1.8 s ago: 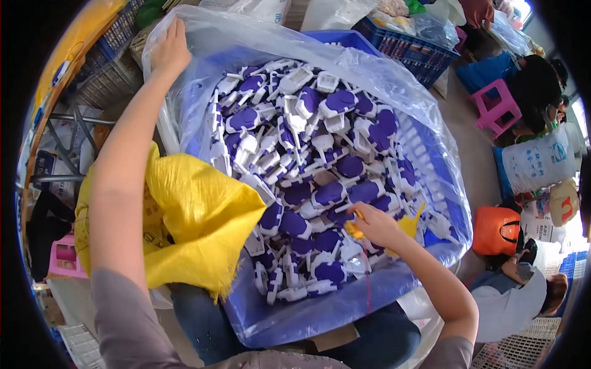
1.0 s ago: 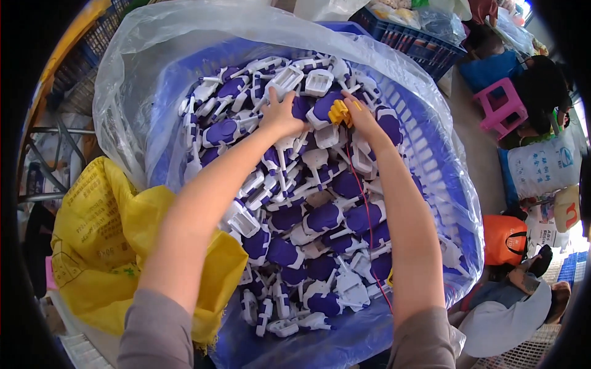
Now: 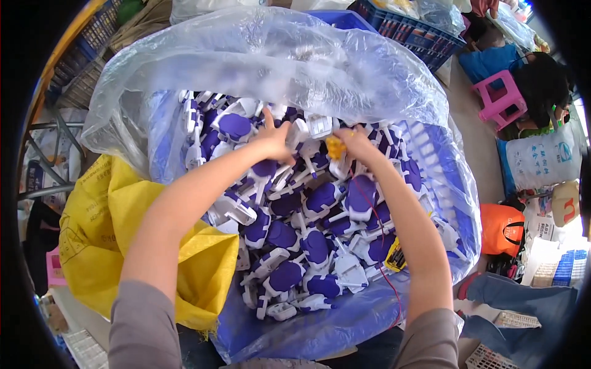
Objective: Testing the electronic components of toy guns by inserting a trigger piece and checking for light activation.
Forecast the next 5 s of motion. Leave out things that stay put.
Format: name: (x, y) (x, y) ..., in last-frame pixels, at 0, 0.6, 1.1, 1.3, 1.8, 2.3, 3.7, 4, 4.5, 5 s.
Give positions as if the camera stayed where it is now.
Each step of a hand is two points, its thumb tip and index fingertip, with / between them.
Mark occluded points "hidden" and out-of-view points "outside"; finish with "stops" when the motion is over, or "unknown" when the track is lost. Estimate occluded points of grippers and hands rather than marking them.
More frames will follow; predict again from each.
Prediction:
orange wired test piece: (335, 146) (378, 128) (334, 167) (321, 217) (404, 162) (341, 225) (511, 269) (482, 242) (495, 255) (407, 246)
yellow toy battery holder: (397, 254) (397, 254) (397, 254) (397, 254) (397, 254) (397, 254) (499, 279) (476, 253) stops
bunch of purple and white toys: hidden hidden (314, 153) (301, 192) (297, 235) hidden hidden hidden hidden hidden
left hand: (292, 166)/(287, 126) (253, 131)/(243, 127) (302, 160)/(293, 150) (298, 246)/(299, 227) (231, 156)/(209, 142) (274, 273)/(279, 237) (434, 249)/(451, 222) (425, 251)/(447, 239) (428, 247)/(443, 237) (357, 216)/(371, 177)
right hand: (334, 136)/(335, 135) (381, 118)/(382, 124) (333, 156)/(333, 143) (319, 207)/(305, 195) (406, 156)/(405, 154) (351, 218)/(338, 212) (513, 244)/(509, 234) (485, 226)/(481, 228) (499, 236)/(494, 231) (404, 238)/(402, 212)

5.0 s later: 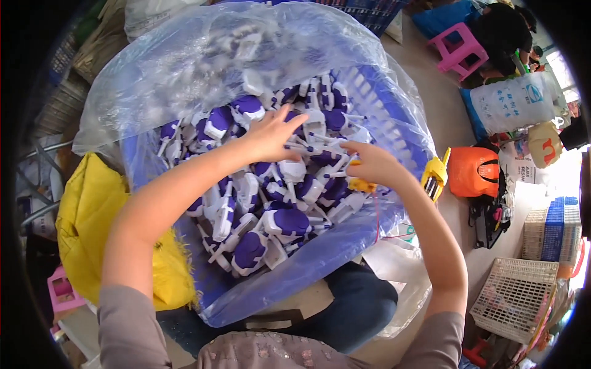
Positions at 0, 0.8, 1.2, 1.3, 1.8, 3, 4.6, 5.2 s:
clear plastic liner bag: (235, 54) (235, 54) (235, 54) (235, 54) (235, 54) (228, 50) (183, 59) (183, 59)
orange wired test piece: (361, 182) (297, 179) (250, 132) (264, 134) (306, 143) (319, 212) stops
purple and white toy: hidden hidden hidden hidden hidden hidden (238, 92) (180, 150)
bunch of purple and white toys: hidden hidden hidden hidden hidden hidden (318, 60) (327, 90)
left hand: (301, 157)/(309, 120) (218, 150)/(211, 138) (211, 136)/(204, 107) (203, 140)/(206, 114) (208, 140)/(196, 119) (187, 118)/(197, 84) (233, 96)/(234, 80) (169, 156)/(177, 133)
right hand: (350, 169)/(345, 147) (269, 166)/(274, 135) (242, 119)/(251, 99) (252, 122)/(259, 105) (288, 137)/(293, 108) (318, 123)/(324, 116) (299, 96)/(316, 70) (327, 91)/(335, 71)

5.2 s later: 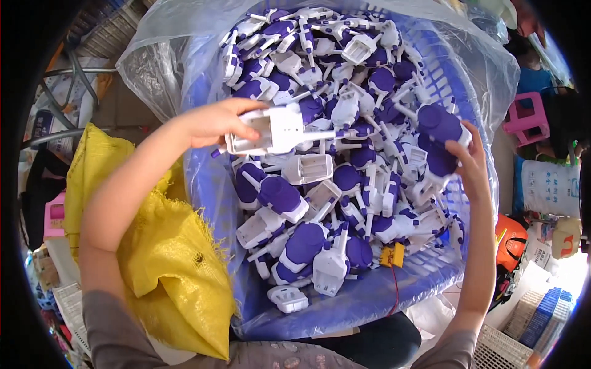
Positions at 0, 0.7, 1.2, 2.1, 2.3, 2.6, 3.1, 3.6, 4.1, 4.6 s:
clear plastic liner bag: (199, 23) (199, 23) (199, 23) (199, 23) (199, 23) (199, 23) (302, 1) (329, 46) stops
purple and white toy: (266, 131) (245, 190) (245, 190) (245, 190) (245, 190) (245, 190) (245, 190) (245, 190) (245, 190) hidden
bunch of purple and white toys: (440, 137) (312, 251) stops
bunch of purple and white toys: hidden hidden (343, 105) (395, 203) (371, 261) stops
bunch of purple and white toys: hidden hidden hidden (248, 102) (289, 106) (314, 201) stops
purple and white toy: hidden hidden hidden hidden hidden hidden hidden (269, 89) (271, 97) (281, 170)
bunch of purple and white toys: hidden hidden hidden hidden hidden hidden (364, 89) (357, 96) (351, 101) (423, 239)
left hand: (257, 138)/(270, 110) (273, 124)/(271, 91) (257, 128)/(273, 79) (248, 114)/(262, 71) (280, 130)/(302, 75) (316, 133)/(325, 89) (249, 45)/(235, 26) (278, 126)/(293, 89) (262, 94)/(278, 84) (262, 185)/(285, 154)
right hand: (450, 144)/(457, 123) (368, 173)/(368, 140) (332, 104)/(370, 92) (417, 248)/(409, 185) (413, 265)/(400, 216) (397, 138)/(399, 125) (348, 105)/(369, 82) (346, 99)/(372, 80) (346, 100)/(367, 81) (416, 273)/(420, 219)

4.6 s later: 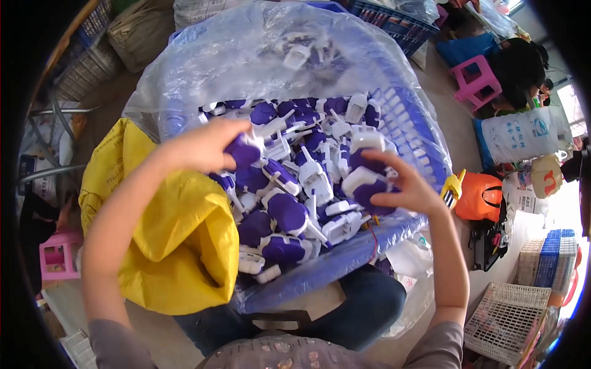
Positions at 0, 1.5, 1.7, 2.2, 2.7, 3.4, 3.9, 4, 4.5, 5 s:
orange wired test piece: hidden hidden (374, 202) (406, 233) (275, 247) (257, 249) (249, 265) (246, 267) (252, 254) (253, 259)
purple and white toy: hidden (330, 213) (328, 216) (259, 204) (254, 210) (249, 217) (249, 225) (248, 227) (248, 220) (241, 224)
left hand: (232, 163)/(245, 138) (330, 230)/(323, 193) (318, 220)/(317, 199) (249, 198)/(271, 184) (217, 200)/(262, 184) (228, 198)/(248, 192) (227, 204)/(258, 201) (228, 204)/(259, 201) (228, 196)/(255, 199) (211, 192)/(251, 193)
right hand: (374, 206)/(362, 160) (360, 204)/(366, 202) (373, 200)/(381, 192) (420, 212)/(410, 174) (287, 263)/(287, 226) (267, 250)/(272, 245) (255, 268)/(262, 267) (252, 271)/(259, 267) (255, 259)/(261, 246) (263, 276)/(251, 242)

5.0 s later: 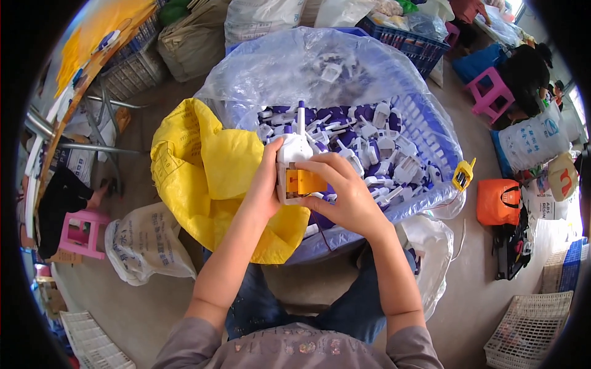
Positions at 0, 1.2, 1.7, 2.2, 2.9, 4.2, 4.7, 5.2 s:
orange wired test piece: (305, 181) (302, 188) (303, 182) (295, 177) (273, 197) (275, 197) (284, 193) (291, 189)
purple and white toy: (295, 166) (293, 172) (296, 169) (288, 163) (302, 184) (303, 191) (285, 177) (290, 155)
left hand: (278, 137)/(304, 145) (278, 141)/(305, 149) (279, 139)/(305, 147) (272, 135)/(294, 144) (259, 180)/(314, 145) (281, 171)/(318, 159) (240, 153)/(311, 135) (237, 154)/(267, 140)
right hand: (309, 203)/(305, 165) (303, 187)/(308, 181) (302, 193)/(309, 168) (294, 186)/(303, 161) (332, 174)/(326, 169) (307, 235)/(323, 189) (334, 175)/(317, 172) (313, 177)/(301, 158)

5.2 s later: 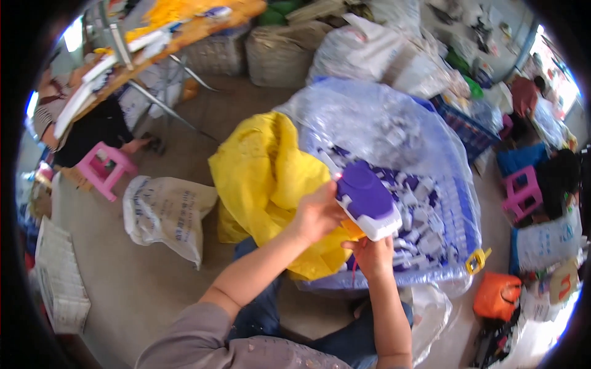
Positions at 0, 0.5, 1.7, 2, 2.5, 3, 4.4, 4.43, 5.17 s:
yellow woven sack: (268, 184) (268, 184) (263, 196) (269, 195) (260, 192) stops
orange wired test piece: (351, 227) (338, 211) (355, 181) (364, 191) (419, 222) (387, 255) (352, 242) (352, 242) (400, 246)
purple and white toy: (367, 200) (331, 160) (264, 175) hidden hidden hidden hidden hidden hidden
purple and white toy: hidden hidden hidden hidden (331, 251) (374, 237) (351, 230) (351, 230) (376, 230)
left hand: (326, 181)/(351, 180) (288, 145)/(321, 127) (268, 165)/(263, 162) (252, 231)/(252, 225) (327, 251)/(331, 234) (351, 257)/(360, 253) (360, 200)/(369, 215) (360, 201)/(369, 216) (360, 198)/(377, 209)
right hand: (375, 225)/(367, 205) (363, 208)/(345, 205) (370, 176)/(358, 179) (377, 188)/(364, 190) (423, 215)/(402, 205) (396, 239)/(383, 233) (359, 225)/(363, 228) (359, 225)/(362, 228) (391, 230)/(387, 232)

